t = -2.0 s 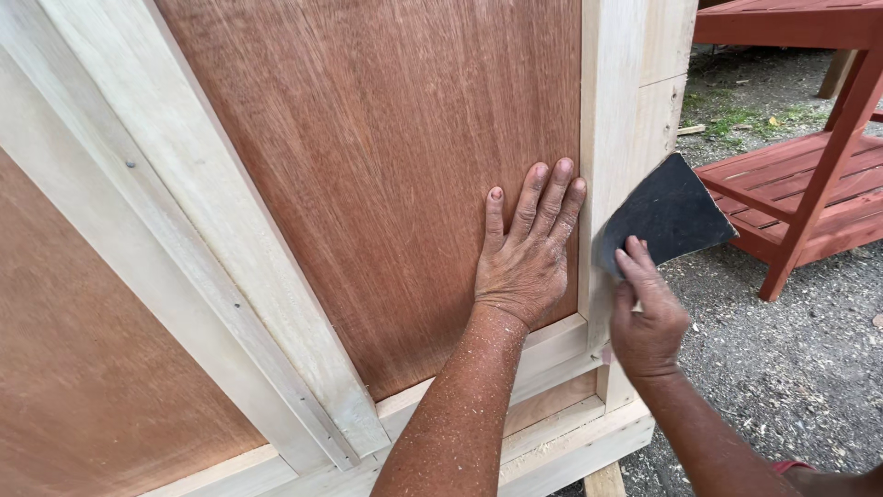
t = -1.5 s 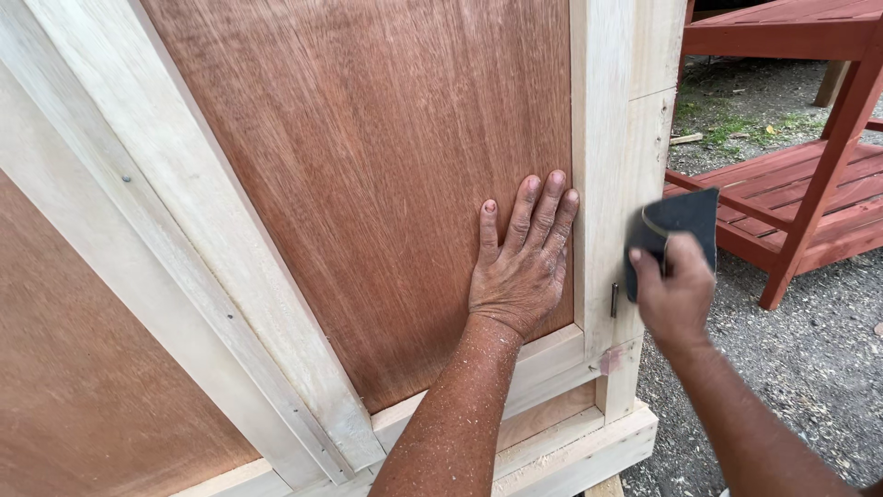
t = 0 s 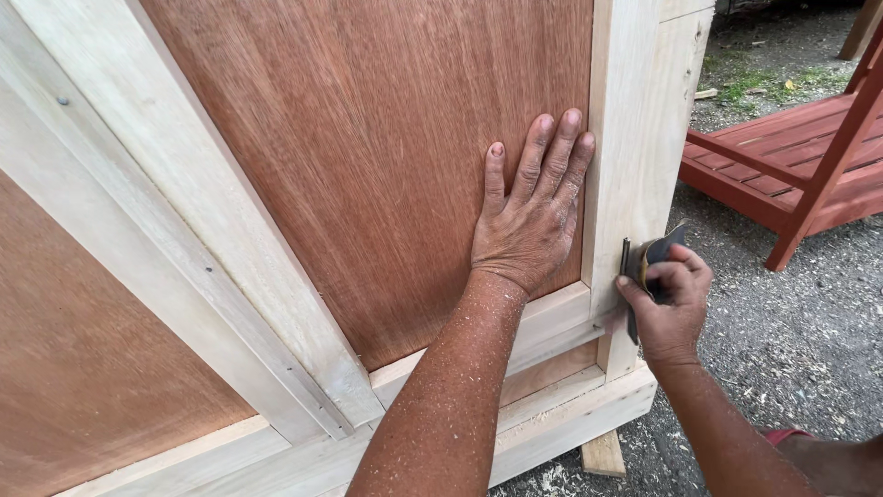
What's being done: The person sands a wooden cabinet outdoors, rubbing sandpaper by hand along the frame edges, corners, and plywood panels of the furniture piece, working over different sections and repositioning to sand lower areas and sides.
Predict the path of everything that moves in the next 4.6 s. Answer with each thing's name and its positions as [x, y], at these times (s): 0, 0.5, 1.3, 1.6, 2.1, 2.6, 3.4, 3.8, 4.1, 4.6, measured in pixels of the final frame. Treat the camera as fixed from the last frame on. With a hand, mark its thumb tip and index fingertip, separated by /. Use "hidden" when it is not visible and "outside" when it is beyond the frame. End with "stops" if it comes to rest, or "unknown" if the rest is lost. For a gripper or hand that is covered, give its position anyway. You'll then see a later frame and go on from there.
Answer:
black sandpaper sheet with yellow backing: [654, 262] [649, 335] [651, 335] [654, 319] [639, 351] [664, 284] [700, 165] [716, 64] [721, 240] outside
left hand: [574, 201]/[589, 138] [575, 195]/[591, 132] [568, 189]/[588, 129] [576, 186]/[589, 127] [580, 190]/[599, 128] [572, 210]/[593, 148] [646, 65]/outside [639, 17]/outside [610, 107]/[648, 41] outside/[722, 29]
right hand: [627, 281]/[652, 273] [643, 308]/[654, 295] [658, 307]/[640, 306] [658, 314]/[634, 309] [637, 327]/[623, 326] [647, 258]/[677, 228] [643, 179]/[682, 140] [639, 116]/[679, 78] [755, 221]/[735, 225] outside

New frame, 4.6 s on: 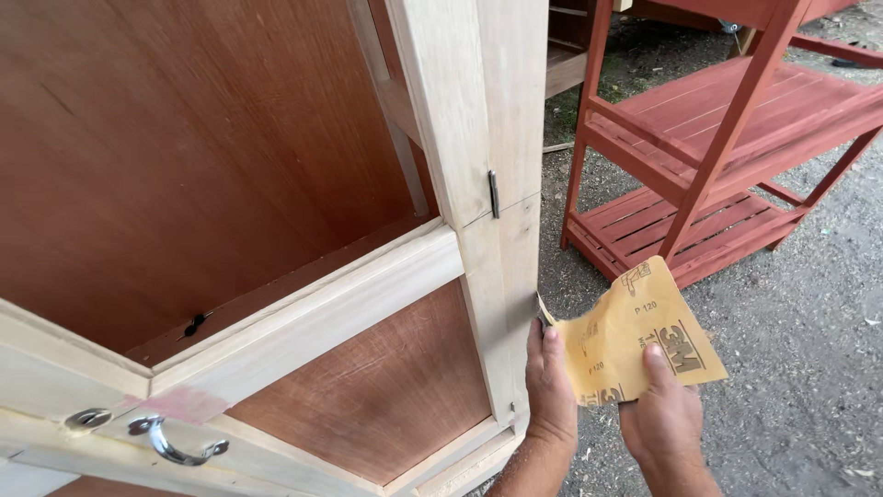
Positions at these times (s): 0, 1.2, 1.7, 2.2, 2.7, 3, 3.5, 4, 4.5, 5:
black sandpaper sheet with yellow backing: [635, 338] [567, 233] [539, 224] [506, 247] [491, 341] [478, 295] [458, 345] [442, 391] [457, 382] [458, 384]
left hand: [556, 331]/[546, 311] [555, 217]/[494, 209] [556, 245]/[489, 244] [534, 265]/[453, 264] [521, 361]/[487, 364] [511, 287]/[455, 304] [486, 314]/[451, 352] [482, 361]/[463, 367] [489, 347]/[463, 363] [487, 362]/[466, 372]
right hand: [665, 346]/[661, 325] [568, 199]/[552, 227] [521, 194]/[501, 206] [477, 207]/[466, 223] [451, 230]/[441, 250] [462, 144]/[435, 128] [425, 223]/[389, 168] [409, 237]/[366, 187] [420, 220]/[393, 193] [500, 349]/[473, 345]

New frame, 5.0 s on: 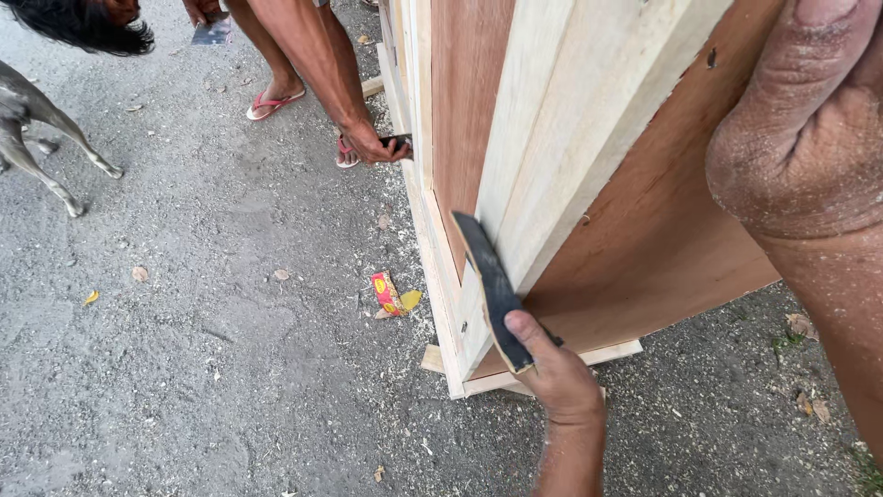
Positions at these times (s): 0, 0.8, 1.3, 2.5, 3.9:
black sandpaper sheet with yellow backing: [494, 291] [476, 308] [481, 293] [530, 108] outside
left hand: [511, 327]/[512, 313] [479, 319]/[489, 324] [488, 297]/[506, 312] [555, 144]/[529, 120] outside
right hand: [514, 331]/[521, 286] [462, 323]/[473, 269] [754, 71]/outside unknown

